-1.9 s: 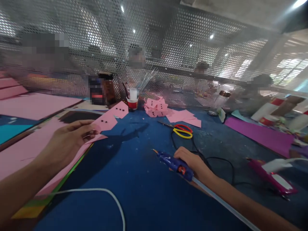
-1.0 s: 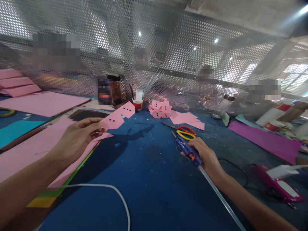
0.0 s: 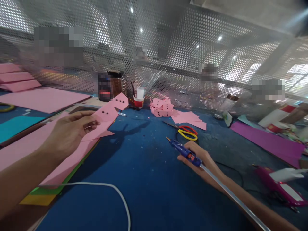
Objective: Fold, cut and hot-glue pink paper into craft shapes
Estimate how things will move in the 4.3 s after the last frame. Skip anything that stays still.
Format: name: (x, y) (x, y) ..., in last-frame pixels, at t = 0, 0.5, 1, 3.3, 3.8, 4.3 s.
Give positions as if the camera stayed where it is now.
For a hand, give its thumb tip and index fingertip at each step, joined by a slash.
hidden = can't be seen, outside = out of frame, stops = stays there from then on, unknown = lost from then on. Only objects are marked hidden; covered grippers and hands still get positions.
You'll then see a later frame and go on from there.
pink paper cutout with black dots: (112, 108) (108, 106) (105, 105) hidden hidden hidden
blue hot glue gun: (186, 153) (163, 127) (160, 127) (149, 115) (150, 115) (155, 113)
left hand: (100, 116)/(97, 114) (96, 113)/(95, 113) (92, 112)/(91, 112) unknown
right hand: (180, 156)/(185, 156) (157, 135)/(160, 139) (155, 137)/(160, 141) (144, 122)/(146, 128) (145, 122)/(148, 127) (153, 118)/(154, 127)

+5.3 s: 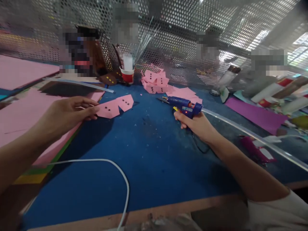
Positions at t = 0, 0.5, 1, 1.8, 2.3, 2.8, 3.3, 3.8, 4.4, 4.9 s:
blue hot glue gun: (185, 106) (202, 105) (204, 113) (202, 113) (203, 114) (210, 116) stops
tiny black paper dot: hidden hidden hidden hidden (150, 129) (149, 135) (145, 127) (150, 136) (151, 141) (149, 143)
left hand: (103, 107)/(100, 104) (123, 116)/(122, 114) (142, 123)/(142, 125) (143, 121)/(143, 125) (153, 127)/(146, 131) (151, 131)/(147, 137) (147, 126)/(144, 129) (151, 135)/(148, 137) (152, 142)/(149, 141) (155, 147)/(146, 146)
right hand: (175, 112)/(176, 115) (202, 110)/(201, 105) (203, 117)/(207, 114) (201, 118)/(204, 113) (202, 113)/(202, 109) (149, 137)/(148, 133) (153, 129)/(152, 129) (153, 134)/(152, 135) (154, 141)/(153, 141) (152, 145)/(152, 144)

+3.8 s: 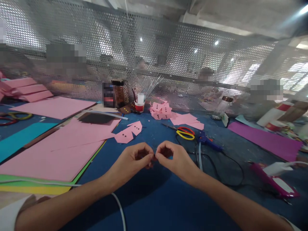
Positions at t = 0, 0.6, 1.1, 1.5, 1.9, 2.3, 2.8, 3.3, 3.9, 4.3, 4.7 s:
tiny black paper dot: (155, 157) (156, 161) (154, 163) (156, 162) (155, 162) (154, 161) (157, 156) (155, 158) (155, 159) (154, 162) (162, 151)
left hand: (156, 156)/(154, 158) (157, 162)/(154, 161) (159, 166)/(152, 166) (159, 162)/(154, 162) (155, 166)/(152, 163) (154, 165)/(151, 163) (155, 161)/(151, 162) (157, 158)/(154, 160) (156, 161)/(153, 161) (155, 166)/(150, 165) (154, 162)/(149, 163)
right hand: (158, 155)/(157, 156) (158, 162)/(158, 162) (156, 165)/(156, 164) (158, 162)/(158, 163) (158, 163)/(157, 164) (157, 161)/(156, 160) (158, 157)/(158, 158) (158, 157)/(157, 159) (158, 160)/(157, 161) (157, 164)/(156, 164) (162, 154)/(162, 154)

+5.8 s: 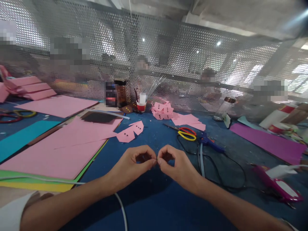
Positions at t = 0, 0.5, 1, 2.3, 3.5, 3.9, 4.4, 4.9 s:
pink paper cutout with black dots: (130, 132) (130, 132) (130, 132) (145, 132) (148, 136) (148, 136) (147, 135) (144, 129)
tiny black paper dot: (157, 160) (157, 145) (147, 142) (147, 143) (145, 146) (145, 145) (144, 144) (142, 137)
left hand: (158, 159)/(156, 163) (121, 131)/(122, 126) (121, 136)/(123, 135) (139, 140)/(138, 135) (139, 145)/(141, 140) (139, 146)/(141, 140) (139, 145)/(141, 139) (137, 138)/(136, 132)
right hand: (160, 160)/(159, 161) (160, 145)/(160, 147) (151, 142)/(150, 143) (151, 144)/(149, 145) (152, 146)/(149, 148) (152, 145)/(150, 148) (151, 143)/(149, 142) (148, 141)/(151, 138)

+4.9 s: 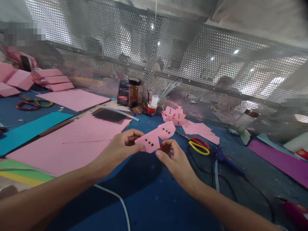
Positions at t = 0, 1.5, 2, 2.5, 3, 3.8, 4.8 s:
pink paper cutout with black dots: (156, 137) (160, 141) (159, 140) (159, 139) (162, 143) (162, 144) (158, 138)
tiny black paper dot: (152, 145) (156, 149) (155, 149) (155, 148) (157, 152) (158, 153) (154, 147)
left hand: (147, 145)/(146, 138) (151, 150)/(151, 145) (150, 150)/(150, 144) (149, 149)/(149, 143) (150, 153)/(152, 147) (150, 153)/(153, 148) (149, 148)/(149, 142)
right hand: (158, 151)/(161, 147) (156, 153)/(152, 146) (158, 154)/(154, 146) (159, 152)/(155, 147) (155, 154)/(152, 148) (155, 154)/(150, 150) (160, 151)/(157, 146)

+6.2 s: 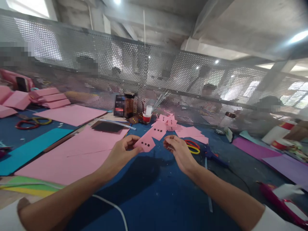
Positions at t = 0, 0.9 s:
pink paper cutout with black dots: (151, 136) (165, 159)
left hand: (144, 147)/(144, 143) (146, 158)/(152, 159)
right hand: (167, 138)/(166, 140) (187, 147)/(181, 146)

